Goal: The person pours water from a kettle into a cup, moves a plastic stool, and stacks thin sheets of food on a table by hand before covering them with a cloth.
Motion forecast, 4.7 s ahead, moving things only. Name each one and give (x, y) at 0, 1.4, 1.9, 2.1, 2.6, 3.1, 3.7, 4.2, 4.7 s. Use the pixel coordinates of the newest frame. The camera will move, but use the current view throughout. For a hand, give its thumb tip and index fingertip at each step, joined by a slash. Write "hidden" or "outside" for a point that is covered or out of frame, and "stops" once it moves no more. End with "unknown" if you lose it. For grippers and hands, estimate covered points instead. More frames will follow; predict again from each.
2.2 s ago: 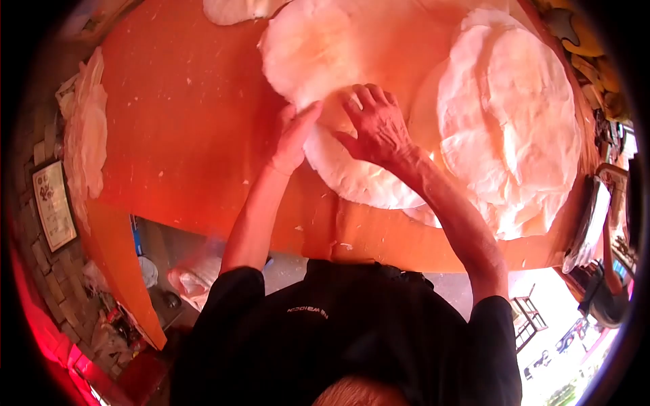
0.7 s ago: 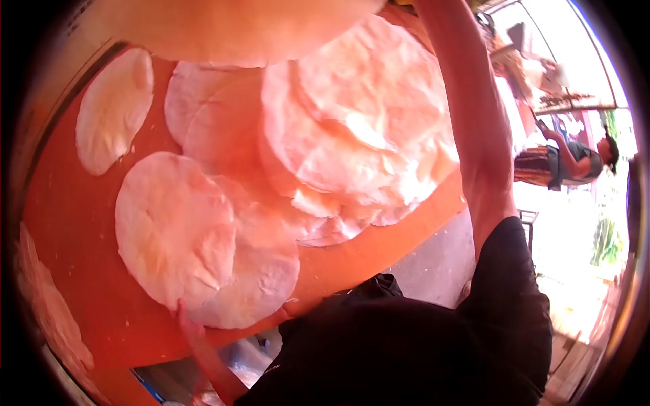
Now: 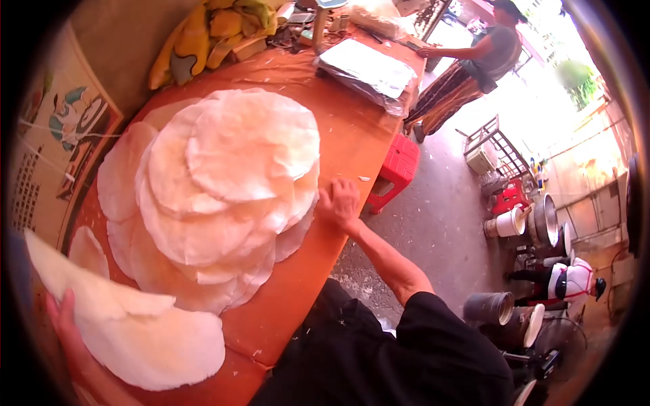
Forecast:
thin round food sheet: (127, 320) (231, 176) (231, 176) (231, 176) (231, 176) hidden hidden hidden hidden
thin round food sheet: (168, 279) (177, 281) (147, 286) (120, 293) (134, 219) (207, 180) stops
thin round food sheet: hidden (203, 297) (203, 297) (203, 297) (203, 297) (217, 290) (210, 286) (196, 324) (112, 214)
left hand: (60, 290)/(58, 277) (147, 286)/(138, 293) (102, 279)/(98, 268) (74, 256)/(71, 244) (88, 221)/(93, 214) (176, 303)/(178, 296) (180, 287)/(178, 278) (149, 346)/(145, 326) (34, 260)/(38, 239)
right hand: (324, 190)/(338, 182) (317, 200)/(323, 182) (321, 199)/(325, 182) (323, 198)/(326, 182) (324, 198)/(329, 184) (263, 272)/(261, 279) (250, 275)/(248, 286) (241, 322)/(234, 311) (125, 132)/(112, 109)

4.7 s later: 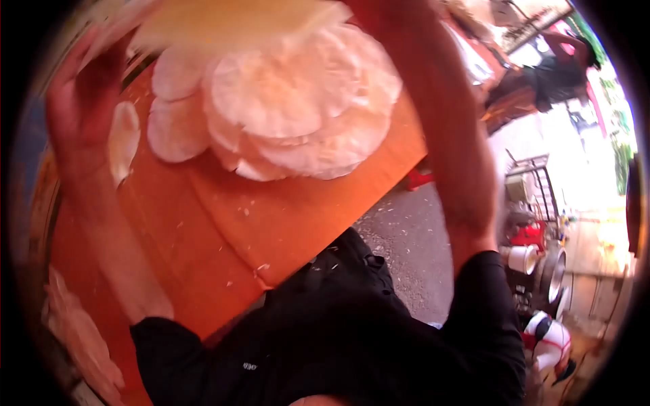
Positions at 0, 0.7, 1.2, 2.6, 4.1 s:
thin round food sheet: (234, 20) (274, 86) stops
thin round food sheet: (178, 130) (178, 127) (149, 96) (282, 67) (282, 67)
thin round food sheet: (178, 73) (178, 73) (178, 73) (193, 54) hidden
left hand: (89, 49)/(111, 27) (168, 146)/(169, 150) (125, 69)/(127, 65) (168, 75)/(168, 78) (135, 4)/outside
right hand: outside (403, 123)/(408, 126) (386, 130)/(397, 125) stops

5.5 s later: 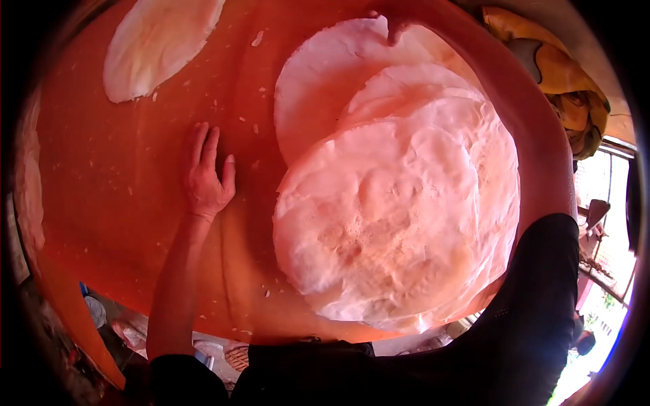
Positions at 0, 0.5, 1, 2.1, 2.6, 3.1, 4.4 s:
thin round food sheet: (330, 81) (411, 109) (560, 209) (448, 183) (433, 192) stops
thin round food sheet: (160, 43) (160, 43) (160, 43) (145, 42) (142, 55) (214, 276) (436, 241)

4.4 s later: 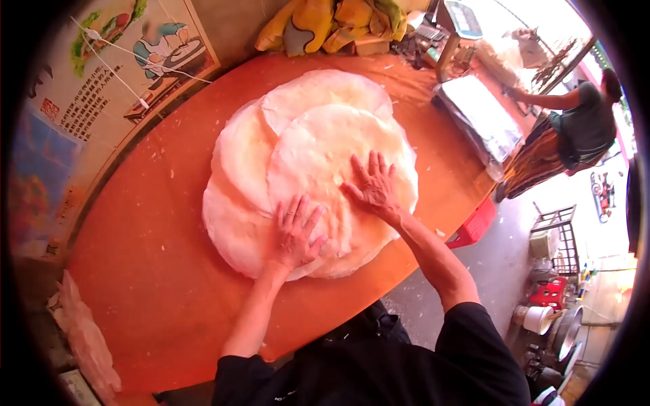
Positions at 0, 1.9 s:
yellow patterned cloth: (330, 25) (309, 10)
left hand: (323, 236)/(319, 209) (207, 234)/(200, 230)
right hand: (343, 187)/(357, 156) outside

